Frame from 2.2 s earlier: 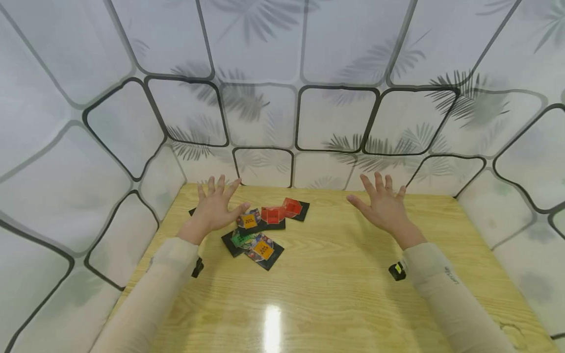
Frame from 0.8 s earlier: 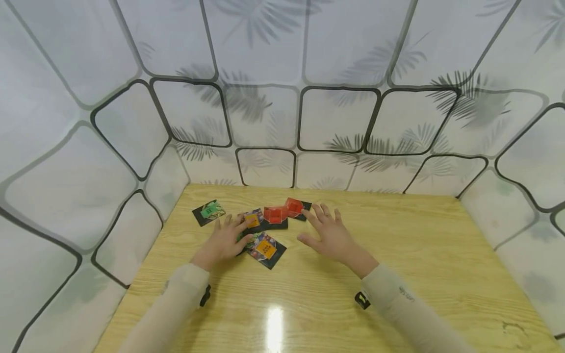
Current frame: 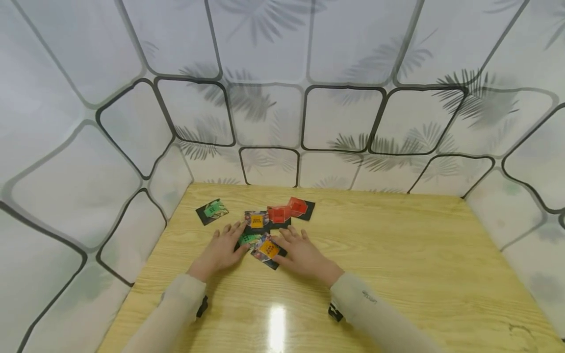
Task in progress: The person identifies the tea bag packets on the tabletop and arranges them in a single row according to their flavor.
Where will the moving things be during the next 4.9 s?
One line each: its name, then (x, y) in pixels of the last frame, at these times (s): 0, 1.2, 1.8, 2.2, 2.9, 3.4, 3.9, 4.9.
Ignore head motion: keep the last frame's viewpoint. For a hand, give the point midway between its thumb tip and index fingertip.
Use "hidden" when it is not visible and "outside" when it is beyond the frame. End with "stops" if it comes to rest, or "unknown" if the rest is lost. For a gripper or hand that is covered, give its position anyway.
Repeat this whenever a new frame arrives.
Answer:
orange-label tea bag packet: (269, 251) (274, 249) (281, 249) (283, 250) (300, 249) (318, 250) (338, 251) (368, 252)
right hand: (272, 247) (274, 251) (281, 248) (280, 248) (298, 247) (315, 247) (336, 249) (365, 251)

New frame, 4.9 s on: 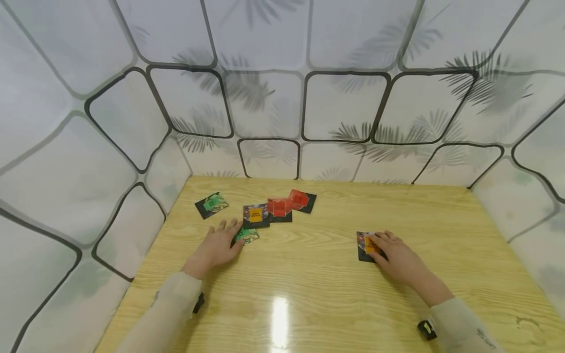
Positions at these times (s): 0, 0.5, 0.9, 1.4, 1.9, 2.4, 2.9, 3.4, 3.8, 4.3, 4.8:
orange-label tea bag packet: (256, 216) (256, 216) (256, 216) (256, 216) (257, 216) (260, 223) (264, 228) (272, 234) (276, 236) hidden hidden
left hand: (242, 230) (243, 230) (243, 230) (245, 217) (256, 215) (259, 222) (264, 227) (272, 232) (276, 235) unknown

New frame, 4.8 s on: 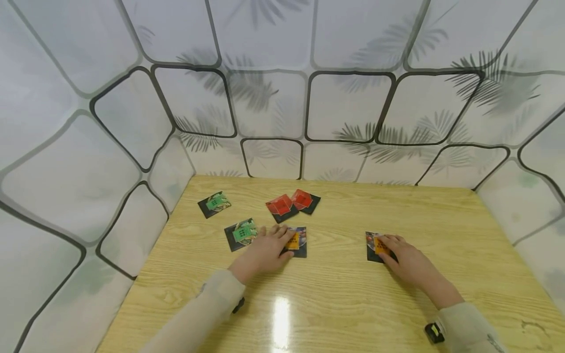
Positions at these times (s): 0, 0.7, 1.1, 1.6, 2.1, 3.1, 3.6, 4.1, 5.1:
orange-label tea bag packet: hidden (310, 242) (323, 243) (332, 243) (341, 244) (347, 244) stops

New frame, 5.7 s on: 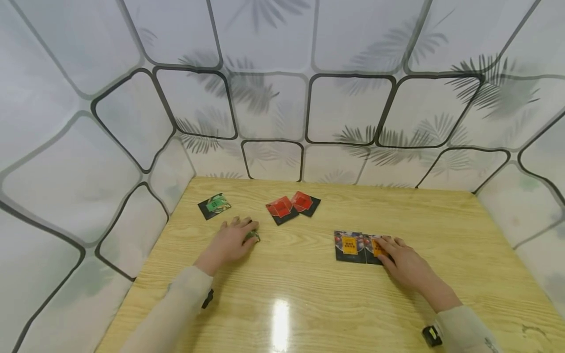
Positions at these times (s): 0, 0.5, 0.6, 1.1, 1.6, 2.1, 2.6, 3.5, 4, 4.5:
green-label tea bag packet: (250, 235) (245, 234) (245, 235) (245, 237) (250, 237) (258, 238) (273, 240) (287, 241) (296, 242) (305, 243)
left hand: (257, 230) (244, 230) (242, 230) (242, 231) (248, 232) (258, 232) (273, 236) (288, 237) (297, 238) (305, 239)

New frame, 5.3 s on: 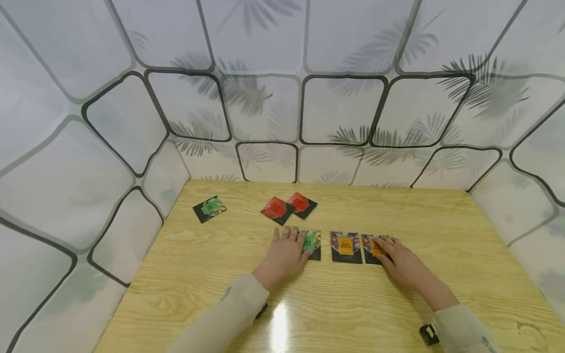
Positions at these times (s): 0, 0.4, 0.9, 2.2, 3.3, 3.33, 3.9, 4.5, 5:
green-label tea bag packet: (210, 208) (210, 208) (210, 208) (210, 208) (214, 208) (214, 208) (217, 210) (220, 214) (222, 219)

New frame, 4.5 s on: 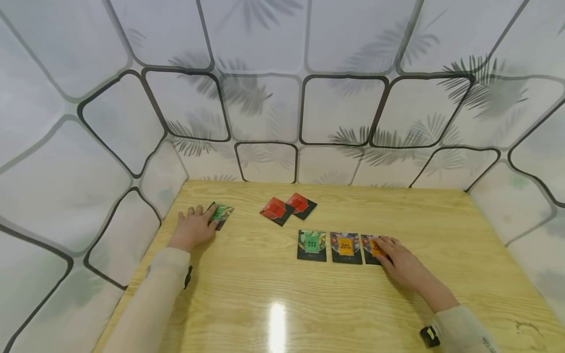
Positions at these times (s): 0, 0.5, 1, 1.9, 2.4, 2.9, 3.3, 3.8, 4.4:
green-label tea bag packet: (219, 215) (221, 220) (222, 225) (237, 232) (246, 234) (255, 237) (261, 238) (270, 239) (279, 241)
left hand: (217, 211) (222, 216) (223, 222) (239, 231) (247, 233) (256, 234) (263, 235) (271, 236) (280, 237)

